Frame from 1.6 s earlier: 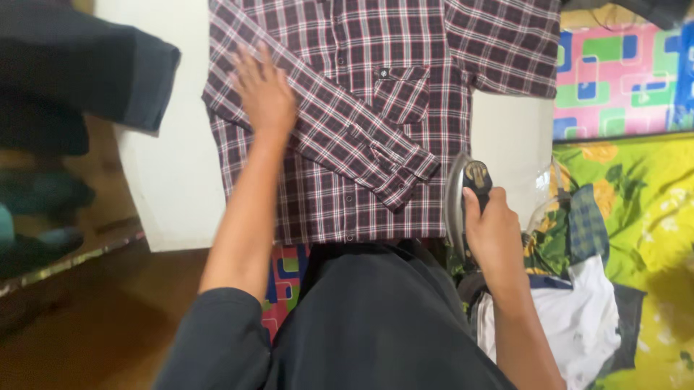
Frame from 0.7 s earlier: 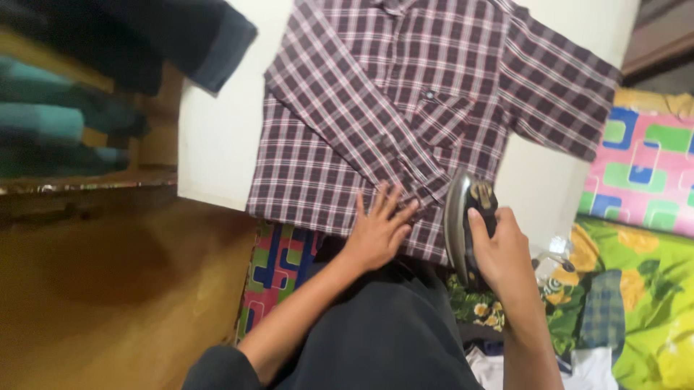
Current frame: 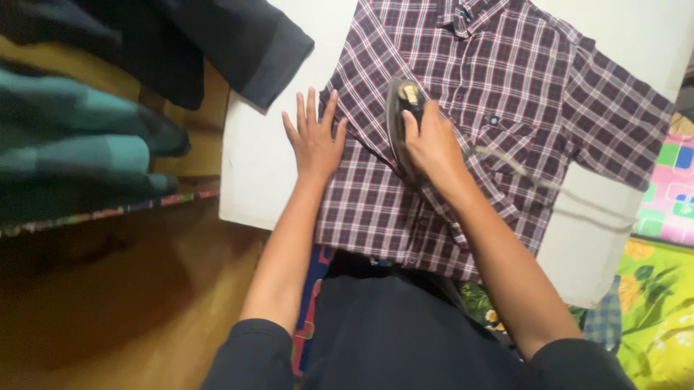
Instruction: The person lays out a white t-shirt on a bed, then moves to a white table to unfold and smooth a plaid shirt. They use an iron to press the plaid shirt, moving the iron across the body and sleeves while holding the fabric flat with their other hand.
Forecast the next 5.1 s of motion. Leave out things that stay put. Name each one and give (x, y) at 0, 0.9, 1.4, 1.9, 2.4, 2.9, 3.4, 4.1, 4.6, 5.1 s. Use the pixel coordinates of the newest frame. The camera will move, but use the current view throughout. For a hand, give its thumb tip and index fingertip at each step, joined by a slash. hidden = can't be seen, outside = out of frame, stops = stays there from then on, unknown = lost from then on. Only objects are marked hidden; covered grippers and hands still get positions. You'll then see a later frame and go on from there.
clothes iron: (406, 125) (365, 72) (474, 202) outside outside outside stops
plaid long-sleeved shirt: (455, 130) (455, 130) (455, 130) (455, 130) (455, 130) (455, 130) (455, 130) (450, 130) (622, 148) (455, 139)
left hand: (344, 122)/(332, 91) (339, 119)/(327, 87) (344, 118)/(332, 88) (433, 129)/(415, 98) (442, 126)/(423, 98) (439, 129)/(422, 100) (437, 130)/(422, 102) (433, 132)/(418, 104) (452, 121)/(428, 102) (413, 174)/(380, 144)
right hand: (406, 118)/(422, 118) (372, 67)/(393, 69) (477, 208)/(495, 210) outside outside (676, 49)/outside (590, 174)/(569, 195) (573, 177)/(574, 184) outside (522, 166)/(526, 146)

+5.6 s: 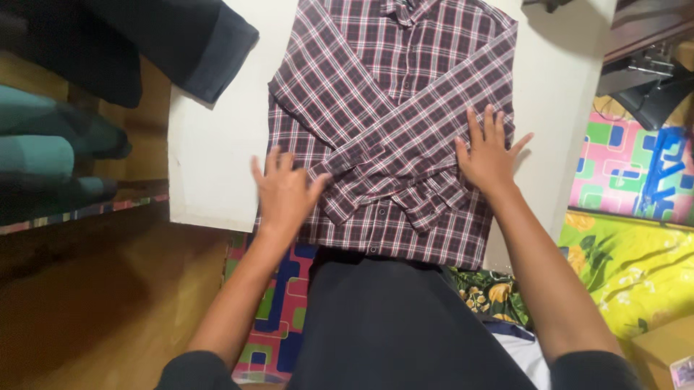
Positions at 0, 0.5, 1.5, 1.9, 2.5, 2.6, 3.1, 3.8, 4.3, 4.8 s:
plaid long-sleeved shirt: (390, 125) (402, 119) (398, 123) (395, 125) (393, 134) (395, 135) (391, 134) (393, 129) (399, 117) (402, 114)
left hand: (332, 177)/(308, 179) (332, 188)/(329, 161) (330, 176)/(323, 166) (322, 177)/(315, 168) (315, 181)/(311, 171) (314, 180)/(310, 170) (301, 171)/(299, 160) (343, 212)/(341, 201) (368, 170)/(356, 137) (368, 171)/(353, 140)
right hand: (458, 140)/(472, 110) (459, 110)/(474, 74) (448, 133)/(455, 103) (349, 288)/(334, 260) (269, 309)/(262, 285) (342, 180)/(343, 156) (458, 139)/(476, 112) (441, 142)/(456, 113) (498, 62)/(525, 31) (510, 140)/(534, 127)

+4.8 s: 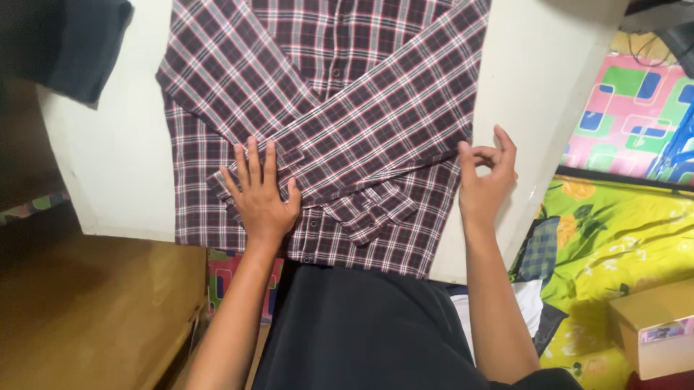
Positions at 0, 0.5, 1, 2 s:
plaid long-sleeved shirt: (325, 114) (343, 98) (353, 101) (350, 95)
left hand: (292, 179)/(269, 143) (337, 139)/(340, 103) outside (446, 13)/outside
right hand: (460, 146)/(494, 129) (477, 131)/(487, 126) (482, 128)/(504, 126) (463, 105)/(488, 70)

